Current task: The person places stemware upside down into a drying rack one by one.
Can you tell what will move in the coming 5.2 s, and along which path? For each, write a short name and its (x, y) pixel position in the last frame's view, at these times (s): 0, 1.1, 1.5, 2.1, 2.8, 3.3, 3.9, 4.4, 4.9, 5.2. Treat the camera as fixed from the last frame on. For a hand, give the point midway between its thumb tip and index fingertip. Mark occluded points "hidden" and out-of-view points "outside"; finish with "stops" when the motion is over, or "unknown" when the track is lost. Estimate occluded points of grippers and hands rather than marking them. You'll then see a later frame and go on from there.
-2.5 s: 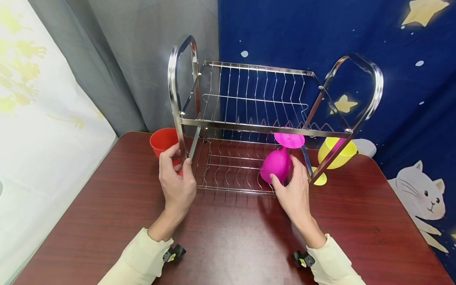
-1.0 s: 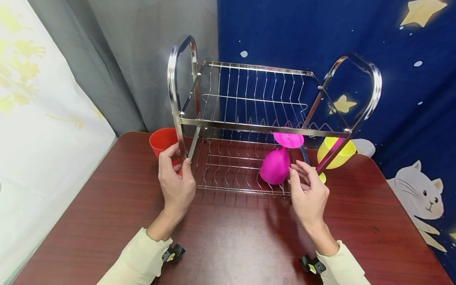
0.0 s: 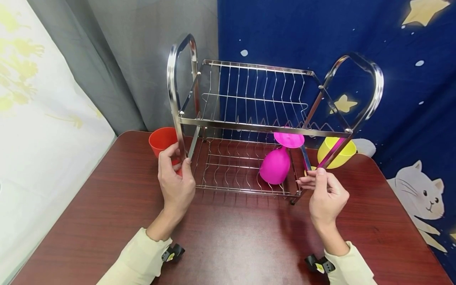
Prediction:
right hand: (312, 171) (327, 169) (333, 166) (336, 162) (334, 160) (332, 158) (331, 159) (331, 157) (334, 156) (335, 156)

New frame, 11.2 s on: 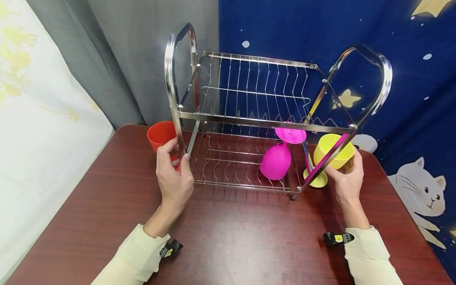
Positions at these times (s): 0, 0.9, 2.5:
yellow plastic goblet: (331, 157) (330, 160) (338, 173)
right hand: (332, 155) (334, 158) (344, 171)

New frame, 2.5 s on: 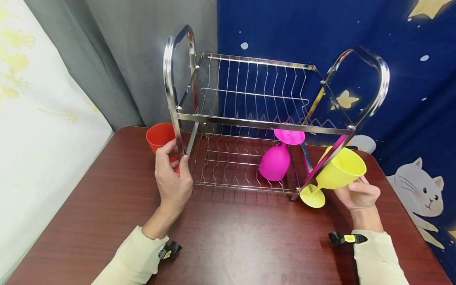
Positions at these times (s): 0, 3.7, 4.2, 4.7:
yellow plastic goblet: (336, 173) (337, 191) (335, 192) (331, 192)
right hand: (343, 172) (332, 175) (328, 170) (323, 187)

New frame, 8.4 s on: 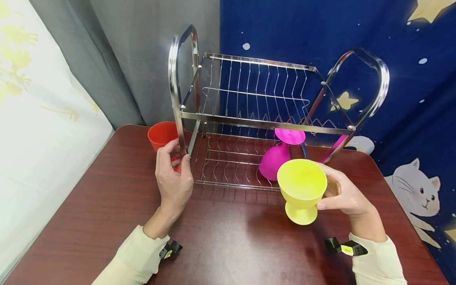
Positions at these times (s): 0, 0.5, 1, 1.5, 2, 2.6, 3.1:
yellow plastic goblet: (302, 188) (294, 187) (289, 186) (286, 186) stops
left hand: (178, 148) (178, 148) (177, 150) (175, 152) (183, 156) (189, 157) (195, 157)
right hand: (305, 186) (298, 186) (292, 185) (289, 185) (287, 186) stops

